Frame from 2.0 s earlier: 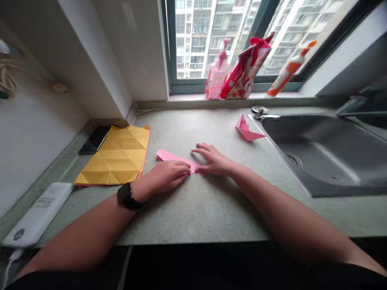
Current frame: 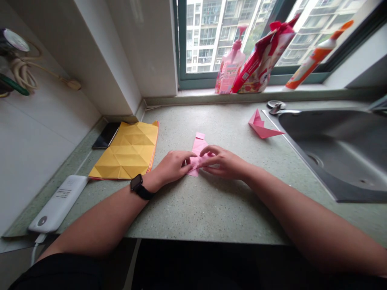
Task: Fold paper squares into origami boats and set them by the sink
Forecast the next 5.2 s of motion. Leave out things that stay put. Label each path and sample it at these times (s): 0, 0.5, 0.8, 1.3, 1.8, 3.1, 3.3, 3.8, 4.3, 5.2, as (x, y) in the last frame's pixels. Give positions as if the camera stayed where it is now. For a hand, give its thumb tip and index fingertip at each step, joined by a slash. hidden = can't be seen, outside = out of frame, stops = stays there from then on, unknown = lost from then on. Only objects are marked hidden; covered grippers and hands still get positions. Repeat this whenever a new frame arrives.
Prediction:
left hand: (192, 165)/(197, 160) (192, 169)/(195, 172) (185, 170)/(194, 175) (179, 172)/(187, 180) (182, 173)/(193, 176) (193, 170)/(195, 174) (193, 172)/(193, 175) (194, 173)/(192, 174) (195, 180)/(195, 166) (180, 150)/(177, 132)
right hand: (203, 169)/(197, 169) (203, 170)/(197, 171) (203, 170)/(197, 171) (203, 170)/(197, 171) (204, 170)/(198, 170) (204, 168)/(198, 169) (204, 165)/(199, 167) (212, 145)/(210, 143) (214, 150)/(210, 140) (216, 140)/(214, 138)

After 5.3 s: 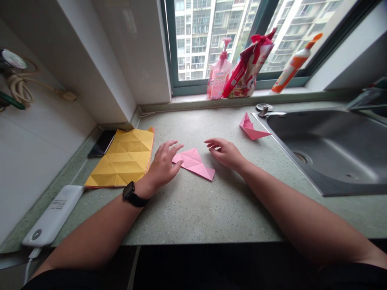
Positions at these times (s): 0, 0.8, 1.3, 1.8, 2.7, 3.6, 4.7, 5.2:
left hand: (180, 161)/(183, 147) (191, 176)/(191, 165) (189, 171)/(189, 173) (190, 172)/(191, 173) (183, 177)/(190, 181) (174, 179)/(185, 186) (174, 178)/(187, 184) (181, 180)/(193, 178)
right hand: (208, 150)/(203, 145) (212, 170)/(194, 171) (205, 159)/(195, 161) (203, 171)/(193, 175) (204, 171)/(194, 175) (202, 177)/(189, 180) (207, 166)/(196, 171) (207, 166)/(196, 171)

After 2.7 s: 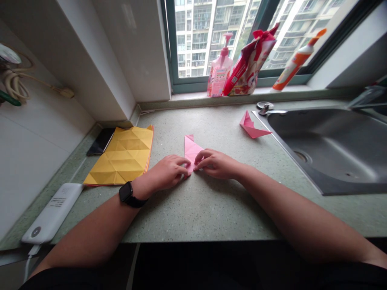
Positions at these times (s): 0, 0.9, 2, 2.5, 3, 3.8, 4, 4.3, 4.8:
left hand: (182, 175)/(189, 179) (174, 177)/(185, 184) (173, 177)/(187, 183) (181, 178)/(192, 176) (188, 177)/(191, 177) (171, 159)/(178, 160) (171, 161)/(178, 161) (174, 163)/(180, 164) (180, 166)/(187, 163)
right hand: (203, 169)/(193, 173) (201, 175)/(188, 179) (207, 164)/(195, 169) (207, 164)/(195, 169) (204, 157)/(194, 156) (208, 149)/(202, 144) (207, 151)/(202, 144) (206, 151)/(200, 138) (207, 148)/(198, 142)

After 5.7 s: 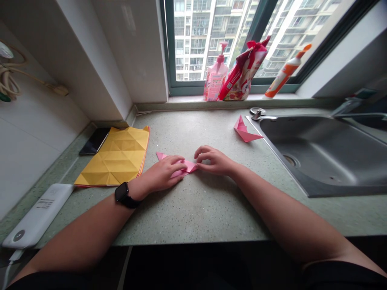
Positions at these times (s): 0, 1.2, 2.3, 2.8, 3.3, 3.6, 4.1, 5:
left hand: (184, 175)/(187, 174) (187, 177)/(192, 176) (187, 179)/(188, 182) (187, 180)/(187, 182) (186, 180)/(187, 183) (186, 180)/(186, 185) (184, 180)/(189, 182) (180, 171)/(184, 168)
right hand: (195, 167)/(196, 168) (188, 174)/(186, 161) (200, 171)/(194, 152) (191, 173)/(189, 154) (198, 172)/(194, 152) (201, 162)/(195, 153) (194, 168)/(194, 168) (196, 161)/(194, 154)

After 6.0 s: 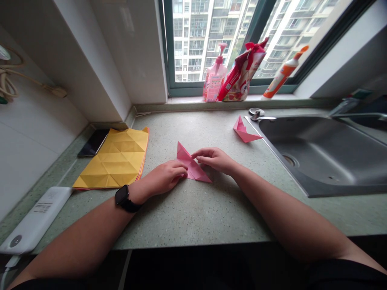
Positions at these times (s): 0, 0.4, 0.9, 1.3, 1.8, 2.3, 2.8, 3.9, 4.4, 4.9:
pink folded paper sheet: (192, 165) (194, 169) (192, 160) (191, 160) (190, 159) (189, 163) (184, 159) (184, 156) (189, 150) (186, 160)
left hand: (182, 176)/(188, 180) (184, 176)/(190, 182) (180, 168)/(184, 165) (181, 167)/(185, 155) (180, 167)/(184, 152) (185, 175)/(187, 150) (187, 173)/(182, 143) (185, 165)/(183, 161) (185, 167)/(183, 146) (181, 166)/(190, 163)
right hand: (195, 160)/(190, 159) (195, 163)/(191, 156) (196, 157)/(192, 141) (197, 155)/(191, 146) (197, 160)/(191, 155) (195, 168)/(186, 150) (195, 171)/(188, 172) (193, 169)/(187, 153) (200, 152)/(197, 153) (193, 161)/(187, 162)

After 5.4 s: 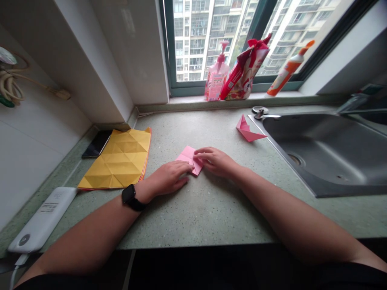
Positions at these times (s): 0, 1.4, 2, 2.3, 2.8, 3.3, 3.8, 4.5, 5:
pink folded paper sheet: (189, 161) (192, 163) (192, 167) (190, 167) (191, 170) (193, 175) (192, 174) (194, 171) (194, 170)
left hand: (189, 179)/(197, 173) (190, 184)/(189, 159) (183, 173)/(191, 172) (184, 172)/(191, 172) (185, 175)/(189, 176) (187, 171)/(183, 178) (182, 167)/(177, 171) (186, 176)/(195, 170) (187, 178)/(192, 172)
right hand: (201, 161)/(191, 160) (200, 155)/(197, 146) (197, 161)/(192, 163) (195, 176)/(189, 170) (198, 173)/(192, 176) (195, 168)/(199, 175) (199, 166)/(191, 159) (197, 162)/(194, 163) (194, 166)/(189, 159)

